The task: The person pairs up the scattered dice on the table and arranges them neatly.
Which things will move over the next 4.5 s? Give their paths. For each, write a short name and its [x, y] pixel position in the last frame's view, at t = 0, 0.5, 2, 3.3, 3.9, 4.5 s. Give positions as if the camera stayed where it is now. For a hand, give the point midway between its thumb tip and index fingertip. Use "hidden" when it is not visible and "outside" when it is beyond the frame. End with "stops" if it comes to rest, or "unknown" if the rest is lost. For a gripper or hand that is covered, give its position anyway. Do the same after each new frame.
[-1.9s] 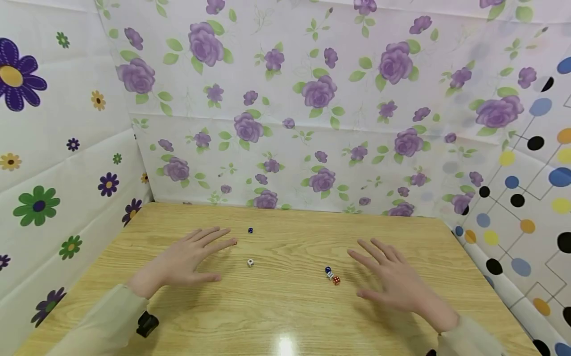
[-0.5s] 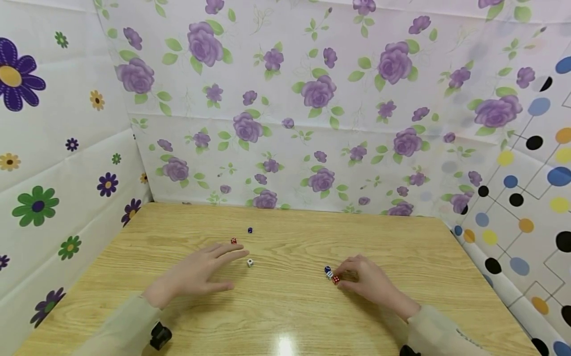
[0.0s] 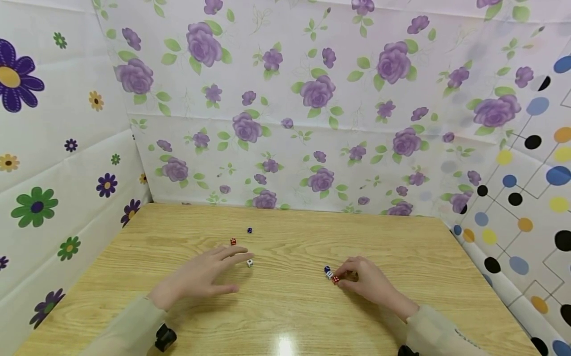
red die: [335, 280] [336, 282] [323, 295] [316, 299] stops
left hand: [244, 267] [252, 269] [302, 289] [310, 298] stops
right hand: [331, 278] [330, 280] [320, 294] [313, 299] stops

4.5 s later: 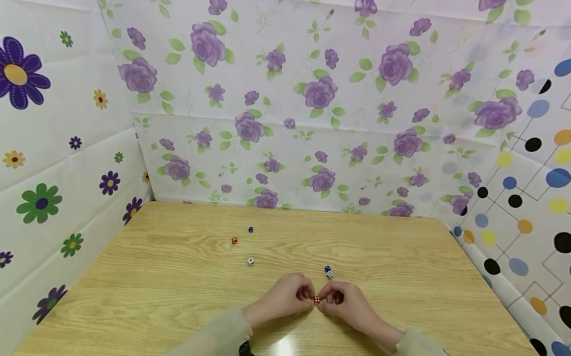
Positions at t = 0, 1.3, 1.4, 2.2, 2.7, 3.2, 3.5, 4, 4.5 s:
red die: [235, 240] [235, 240] [235, 240] [234, 240] [231, 243] [232, 259] [242, 271] [266, 284] [281, 291]
left hand: [309, 298] [232, 234] [231, 235] [232, 241] [229, 244] [230, 259] [240, 270] [264, 284] [278, 290]

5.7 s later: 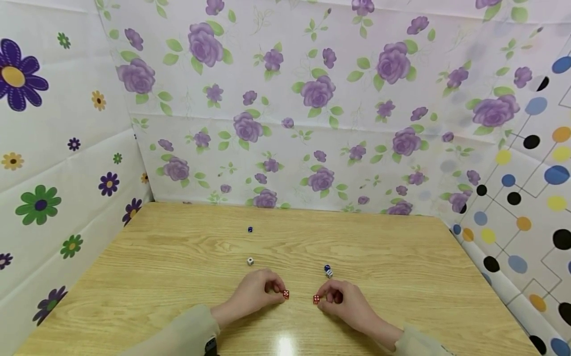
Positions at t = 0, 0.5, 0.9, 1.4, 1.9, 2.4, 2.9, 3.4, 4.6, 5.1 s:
red die: [285, 294] [298, 298] stops
left hand: [282, 292] [293, 296] stops

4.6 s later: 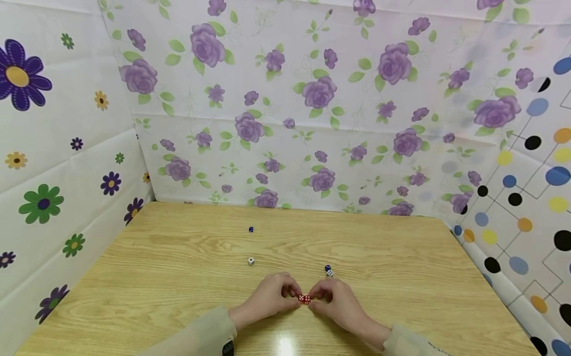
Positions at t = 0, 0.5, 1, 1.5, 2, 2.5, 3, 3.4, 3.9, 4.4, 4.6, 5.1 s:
white die: [251, 261] [251, 261] [251, 261] [251, 261] [251, 261] [251, 261] [252, 261] [262, 265] [283, 272] [295, 278] [299, 280] [301, 282]
left hand: [298, 297] [298, 297] [298, 297] [268, 264] [249, 257] [249, 260] [251, 261] [260, 264] [280, 272] [291, 277] [294, 279] [296, 280]

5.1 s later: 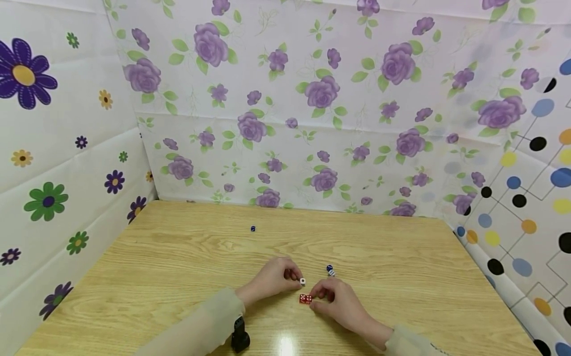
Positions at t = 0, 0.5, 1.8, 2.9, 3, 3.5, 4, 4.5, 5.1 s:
white die with blue pips: [332, 273] [332, 273] [332, 273] [332, 274] [332, 274] [332, 275] [325, 279] [316, 281] [309, 282]
right hand: [306, 297] [306, 297] [324, 273] [328, 272] [328, 273] [329, 274] [321, 277] [313, 281] [308, 282]

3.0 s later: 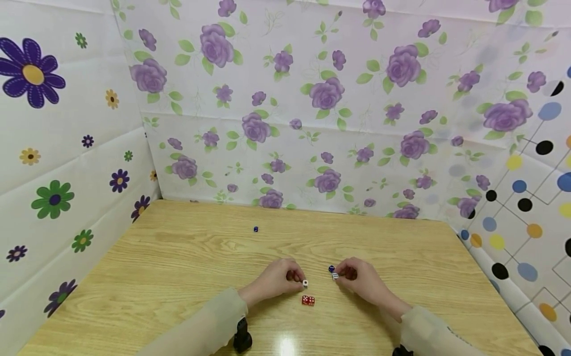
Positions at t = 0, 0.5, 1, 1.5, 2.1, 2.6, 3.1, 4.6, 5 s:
white die with blue pips: [335, 276] [335, 277] [328, 281] [319, 282] [312, 284] stops
right hand: [331, 274] [332, 275] [324, 278] [316, 282] [310, 284] stops

